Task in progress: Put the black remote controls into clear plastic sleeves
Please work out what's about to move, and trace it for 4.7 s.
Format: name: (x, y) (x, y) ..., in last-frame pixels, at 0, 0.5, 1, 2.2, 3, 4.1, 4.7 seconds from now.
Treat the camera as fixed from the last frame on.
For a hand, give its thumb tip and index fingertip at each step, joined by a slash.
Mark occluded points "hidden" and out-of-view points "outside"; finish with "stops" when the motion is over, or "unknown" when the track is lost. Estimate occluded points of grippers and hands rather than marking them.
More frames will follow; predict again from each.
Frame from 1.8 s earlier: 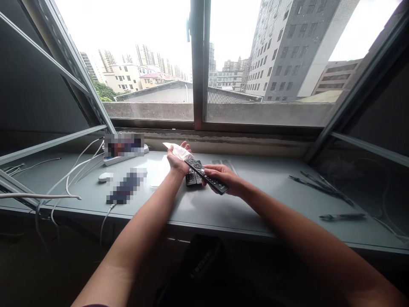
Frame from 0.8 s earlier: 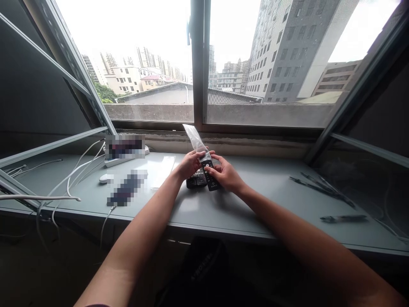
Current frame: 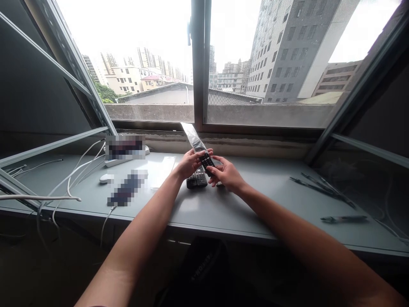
black remote control: (207, 165) (204, 159) (204, 156) (202, 159) (199, 161) (204, 161) (203, 157)
clear plastic sleeve: (195, 142) (193, 141) (196, 143) (197, 151) (198, 158) (202, 159) (202, 154)
left hand: (205, 152)/(206, 149) (204, 155)/(205, 144) (200, 147)/(210, 147) (197, 147)/(202, 148) (194, 148)/(196, 144) (196, 149)/(200, 145) (198, 145)/(202, 141)
right hand: (205, 167)/(210, 157) (205, 168)/(208, 158) (207, 166)/(213, 153) (204, 174)/(207, 157) (208, 173)/(208, 164) (210, 168)/(211, 161) (204, 173)/(207, 183)

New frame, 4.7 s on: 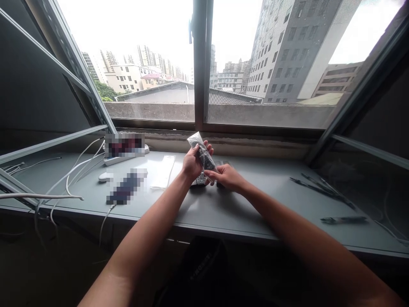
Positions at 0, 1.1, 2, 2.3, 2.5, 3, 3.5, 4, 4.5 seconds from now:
black remote control: (204, 156) (207, 165) (209, 158) (210, 163) (210, 167) (209, 176) stops
clear plastic sleeve: (203, 153) (207, 162) (209, 155) (210, 159) (210, 165) (209, 175) stops
clear plastic sleeve: hidden hidden hidden hidden hidden hidden (166, 168) (172, 151) (203, 154)
left hand: (199, 144)/(203, 140) (209, 151)/(217, 153) (209, 151)/(213, 151) (213, 155)/(212, 153) (203, 155)/(202, 153) (206, 167)/(204, 166) (185, 161)/(180, 165) (184, 154)/(178, 143) (201, 150)/(198, 137)
right hand: (205, 172)/(207, 182) (210, 176)/(208, 185) (215, 160)/(214, 153) (211, 168)/(212, 153) (212, 170)/(208, 163) (208, 176)/(209, 181) (209, 174)/(207, 175) (209, 173)/(207, 174) (203, 175)/(206, 157)

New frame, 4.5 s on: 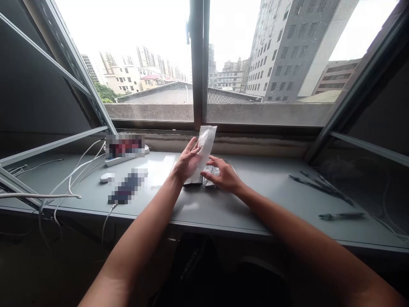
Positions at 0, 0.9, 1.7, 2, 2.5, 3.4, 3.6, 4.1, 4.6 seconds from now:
clear plastic sleeve: (201, 153) (200, 151) (195, 155) (195, 152) (196, 155) (194, 153) (194, 155) (194, 156) (190, 157)
left hand: (200, 149)/(197, 137) (202, 161)/(201, 155) (206, 157)/(205, 155) (201, 150)/(199, 150) (201, 149)/(203, 150) (183, 142)/(190, 141) (177, 144)/(182, 140) (176, 145)/(180, 142) (167, 145)/(175, 142)
right hand: (202, 174)/(205, 157) (216, 161)/(213, 155) (217, 163)/(208, 156) (218, 162)/(210, 154) (211, 168)/(204, 162) (204, 178)/(199, 164) stops

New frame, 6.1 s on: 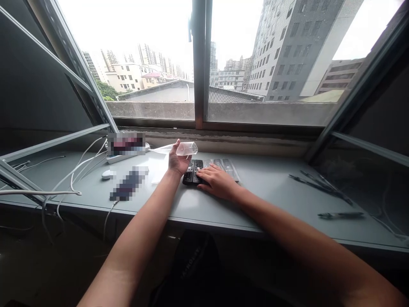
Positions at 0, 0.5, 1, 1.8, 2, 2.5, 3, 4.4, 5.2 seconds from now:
black remote control: (198, 171) (202, 169) (215, 161) (224, 153) (224, 157) (219, 158) (223, 159) (210, 156) (209, 168)
left hand: (179, 140)/(180, 142) (180, 140)/(181, 143) (180, 141)/(181, 143) (182, 141)/(182, 143) (183, 141)/(183, 143) (185, 142)/(184, 144) (185, 142)/(185, 143) (184, 141)/(184, 144) (190, 142)/(188, 144)
right hand: (198, 186)/(194, 175) (200, 176)/(195, 171) (219, 152)/(215, 159) (221, 159)/(222, 153) (229, 150)/(220, 153) (223, 151)/(218, 154) (225, 151)/(217, 153) (209, 161)/(209, 158) (210, 164)/(204, 160)

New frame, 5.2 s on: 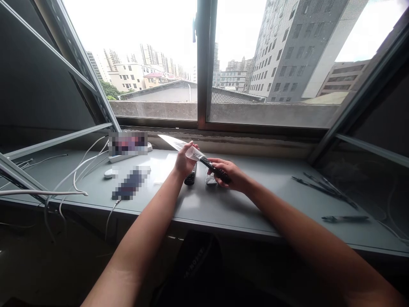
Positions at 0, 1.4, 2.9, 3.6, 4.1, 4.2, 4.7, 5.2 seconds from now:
black remote control: (213, 169) (208, 156) (207, 151) (207, 149) (208, 151) (205, 153) (204, 152) (199, 158)
clear plastic sleeve: (181, 147) (193, 139) (203, 145) (204, 143) (206, 147) (204, 150) (204, 150) (199, 157)
left hand: (193, 142)/(191, 144) (206, 149)/(207, 142) (207, 151)/(210, 149) (212, 154)/(216, 150) (210, 153)/(216, 150) (204, 147)/(212, 147) (205, 149)/(209, 147) (192, 145)/(196, 140)
right hand: (213, 164)/(207, 161) (212, 160)/(212, 164) (209, 167)/(212, 168) (211, 164)/(213, 166) (210, 165)/(211, 171) (209, 168)/(210, 173) (211, 164)/(212, 169) (207, 171)/(209, 171)

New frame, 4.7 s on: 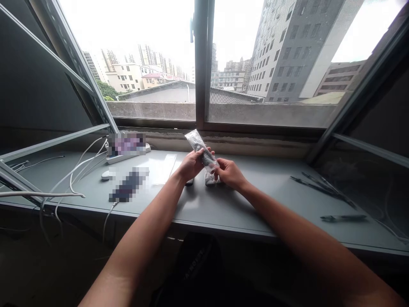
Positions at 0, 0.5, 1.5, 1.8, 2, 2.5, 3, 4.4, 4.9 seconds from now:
black remote control: (203, 153) (197, 158) (206, 155) (193, 149) (198, 147) (205, 154) (213, 160) (200, 172) (200, 173)
clear plastic sleeve: (202, 151) (197, 158) (206, 155) (193, 149) (200, 149) (205, 153) (214, 157) (200, 170) (200, 172)
left hand: (204, 149)/(207, 147) (190, 146)/(194, 141) (203, 149)/(202, 150) (189, 146)/(187, 148) (198, 146)/(196, 147) (205, 148)/(210, 151) (215, 158)/(219, 159) (196, 164)/(192, 159) (188, 158)/(182, 159)
right hand: (209, 165)/(211, 170) (206, 171)/(207, 172) (213, 165)/(212, 168) (218, 156)/(216, 153) (216, 154)/(211, 165) (205, 173)/(204, 176) (217, 164)/(213, 165) (201, 182)/(199, 181) (203, 179)/(203, 180)

